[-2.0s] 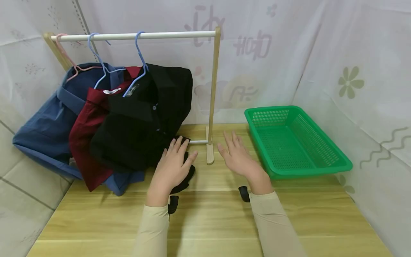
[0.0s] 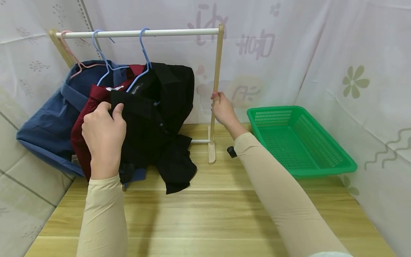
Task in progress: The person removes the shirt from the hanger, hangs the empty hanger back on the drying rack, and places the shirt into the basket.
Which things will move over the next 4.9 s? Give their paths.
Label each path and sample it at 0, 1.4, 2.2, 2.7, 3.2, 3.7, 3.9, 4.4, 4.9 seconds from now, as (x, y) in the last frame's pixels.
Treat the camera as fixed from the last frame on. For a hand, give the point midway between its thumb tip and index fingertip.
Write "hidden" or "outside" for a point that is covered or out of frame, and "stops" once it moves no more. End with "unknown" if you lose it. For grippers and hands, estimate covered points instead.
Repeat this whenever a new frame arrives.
black collared shirt: (154, 121) (142, 128) (136, 134) (148, 134) (177, 141) (189, 153) (194, 157) (193, 166) (194, 168)
blue clothes hanger: (150, 84) (139, 92) (142, 104) (158, 104) (190, 109) (208, 125) (209, 133) (207, 146) (209, 148)
left hand: (121, 104) (89, 122) (69, 130) (76, 125) (121, 126) (150, 130) (154, 135) (160, 148) (162, 150)
right hand: (220, 94) (219, 94) (222, 93) (234, 77) (260, 97) (272, 120) (272, 130) (269, 144) (270, 145)

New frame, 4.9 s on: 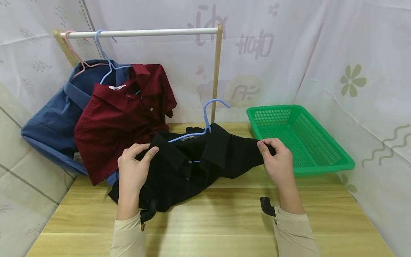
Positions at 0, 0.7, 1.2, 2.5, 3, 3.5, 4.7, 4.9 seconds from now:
blue clothes hanger: (208, 145) (217, 147) (224, 146) (235, 144) (235, 144) (230, 143) (205, 148) (201, 148)
left hand: (161, 146) (165, 147) (164, 147) (149, 146) unknown
right hand: (267, 143) (265, 144) (261, 141) (264, 141) (263, 141) (260, 136) (236, 136) (234, 142)

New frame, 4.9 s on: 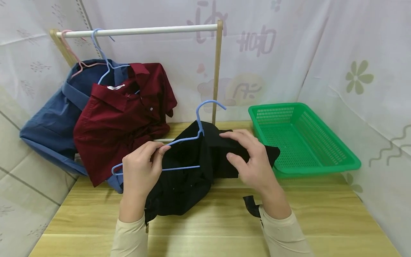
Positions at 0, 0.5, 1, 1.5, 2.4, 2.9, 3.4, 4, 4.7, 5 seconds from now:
blue clothes hanger: (202, 148) (205, 150) (206, 149) (201, 148) (172, 146) (174, 141) (173, 139) (162, 136) (137, 123) (138, 122)
left hand: (174, 147) (175, 147) (175, 148) (170, 147) (141, 143) (122, 142) (108, 146) (97, 147) (77, 151) (80, 151)
right hand: (234, 143) (220, 142) (214, 142) (217, 142) (230, 140) (239, 137) (241, 136) (250, 132) (246, 137) (241, 151)

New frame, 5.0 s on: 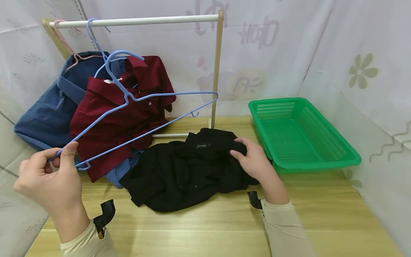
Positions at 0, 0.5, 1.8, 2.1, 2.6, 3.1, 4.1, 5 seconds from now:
blue clothes hanger: (136, 118) (132, 116) (141, 90) (142, 88) (141, 76) (144, 77) (148, 78) (149, 77)
left hand: (76, 148) (74, 148) (91, 122) (95, 117) (95, 103) (106, 99) (106, 105) (158, 136)
right hand: (241, 147) (238, 169) (222, 90) (221, 89) (219, 89) (220, 89) (220, 90) (231, 117)

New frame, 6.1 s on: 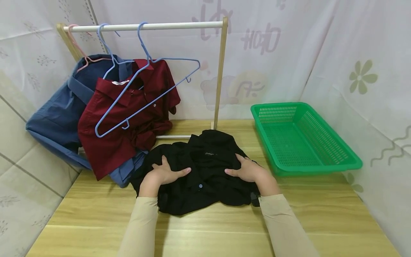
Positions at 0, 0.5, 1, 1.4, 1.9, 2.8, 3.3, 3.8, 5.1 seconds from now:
black collared shirt: (199, 173) (201, 173) (203, 174) (202, 177) (199, 186) (199, 187) (196, 185) (197, 188) (192, 183)
left hand: (181, 162) (194, 155) (207, 154) (219, 169) (205, 202) (202, 185) (207, 178) (190, 210) (184, 184)
right hand: (239, 162) (224, 161) (210, 168) (213, 172) (220, 175) (215, 181) (215, 190) (219, 186) (213, 192)

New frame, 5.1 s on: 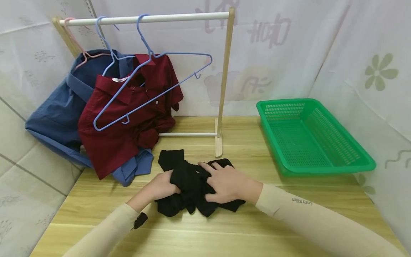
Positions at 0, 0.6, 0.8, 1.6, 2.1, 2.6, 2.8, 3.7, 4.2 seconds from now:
black collared shirt: (196, 184) (200, 189) (204, 192) (200, 195) (204, 198) (204, 198) (204, 199) (203, 195) (220, 161)
left hand: (187, 185) (194, 184) (198, 184) (200, 184) (203, 198) (207, 196) (204, 196) (198, 190) (210, 156)
right hand: (217, 193) (214, 190) (222, 197) (219, 199) (214, 189) (217, 190) (218, 194) (223, 190) (241, 159)

